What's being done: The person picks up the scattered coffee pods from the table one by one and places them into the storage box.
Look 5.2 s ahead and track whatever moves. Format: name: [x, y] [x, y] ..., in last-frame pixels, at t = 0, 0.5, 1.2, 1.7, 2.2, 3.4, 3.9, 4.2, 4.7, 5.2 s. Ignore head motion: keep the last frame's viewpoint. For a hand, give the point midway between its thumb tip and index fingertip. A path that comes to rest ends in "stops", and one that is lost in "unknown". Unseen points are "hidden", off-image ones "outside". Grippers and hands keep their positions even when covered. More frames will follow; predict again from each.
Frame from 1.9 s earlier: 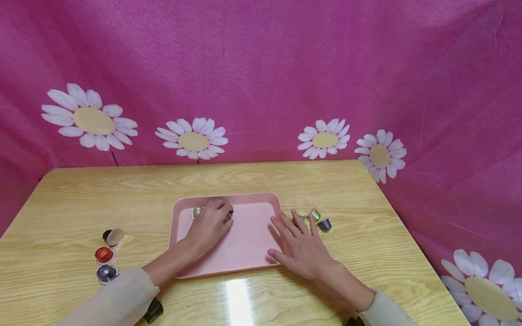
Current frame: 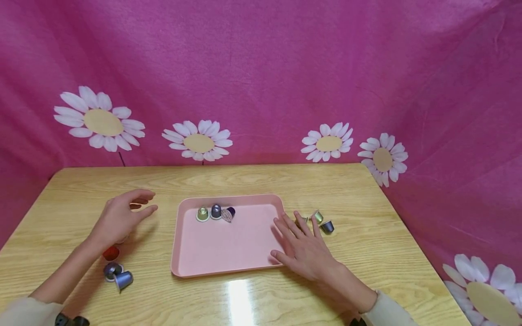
black coffee pod: [120, 235] [120, 235] [119, 235] [118, 233] [131, 221] [206, 208] [230, 210] [238, 209] stops
left hand: [165, 200] [132, 211] [130, 224] [130, 225] [144, 215] [215, 205] [240, 208] [248, 208] stops

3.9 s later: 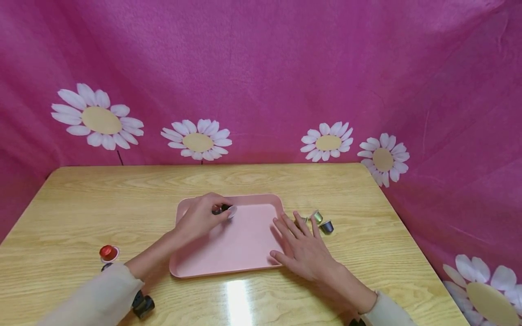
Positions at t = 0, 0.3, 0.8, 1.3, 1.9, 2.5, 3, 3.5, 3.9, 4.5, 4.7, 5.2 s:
black coffee pod: [229, 210] [237, 209] [241, 210] [240, 210] [240, 210] [244, 208] stops
left hand: [239, 208] [247, 207] [250, 207] [249, 207] [250, 207] [247, 204] [229, 194] [191, 190] [171, 199] [131, 225] [126, 232] [125, 236]

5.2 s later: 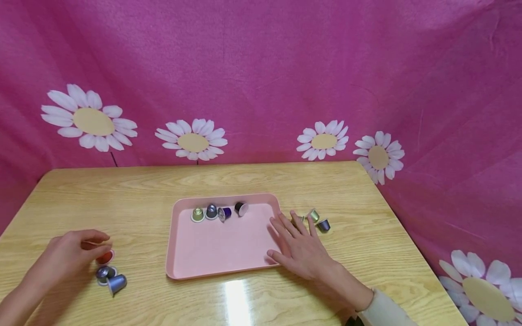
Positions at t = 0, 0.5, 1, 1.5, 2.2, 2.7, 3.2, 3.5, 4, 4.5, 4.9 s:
red coffee pod: [104, 256] [105, 256] [104, 254] [105, 252] [123, 233] [154, 219] [186, 214] [204, 213] [227, 215] [244, 212] [254, 210]
left hand: [120, 239] [121, 244] [122, 248] [123, 248] [141, 233] [168, 218] [200, 213] [216, 212] [238, 214] [253, 212] [262, 210]

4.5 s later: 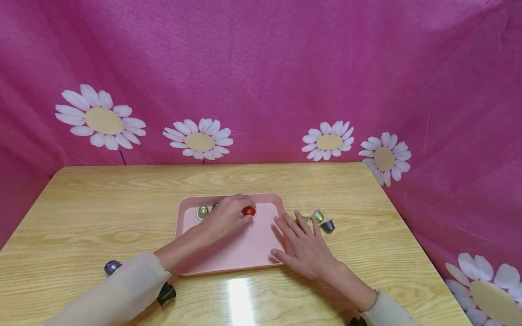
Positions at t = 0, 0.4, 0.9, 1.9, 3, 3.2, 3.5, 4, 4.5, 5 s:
red coffee pod: [249, 211] [258, 209] stops
left hand: [258, 211] [266, 209] [268, 210] [270, 210] [246, 203] [235, 202] [215, 201] [179, 208] [147, 226] [127, 244]

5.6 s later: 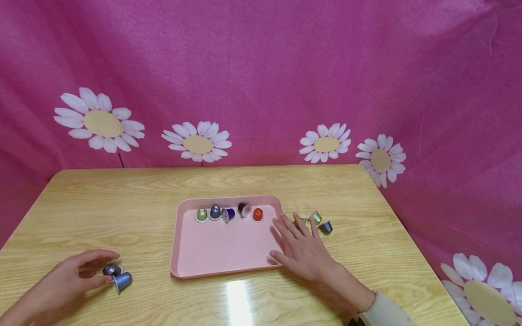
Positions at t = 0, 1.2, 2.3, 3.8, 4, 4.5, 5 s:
dark gray metallic coffee pod: [112, 271] [112, 270] [117, 252] [189, 222] [193, 223] [198, 224] [198, 227]
left hand: [127, 262] [127, 264] [129, 246] [200, 219] [205, 219] [209, 222] [208, 223]

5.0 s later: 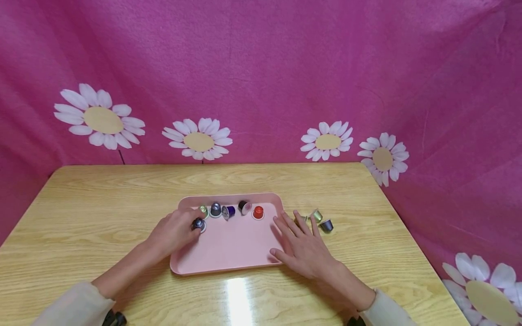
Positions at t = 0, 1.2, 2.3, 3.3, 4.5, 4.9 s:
left hand: [208, 221] [209, 222] [183, 218] [143, 252] [138, 265] [138, 268]

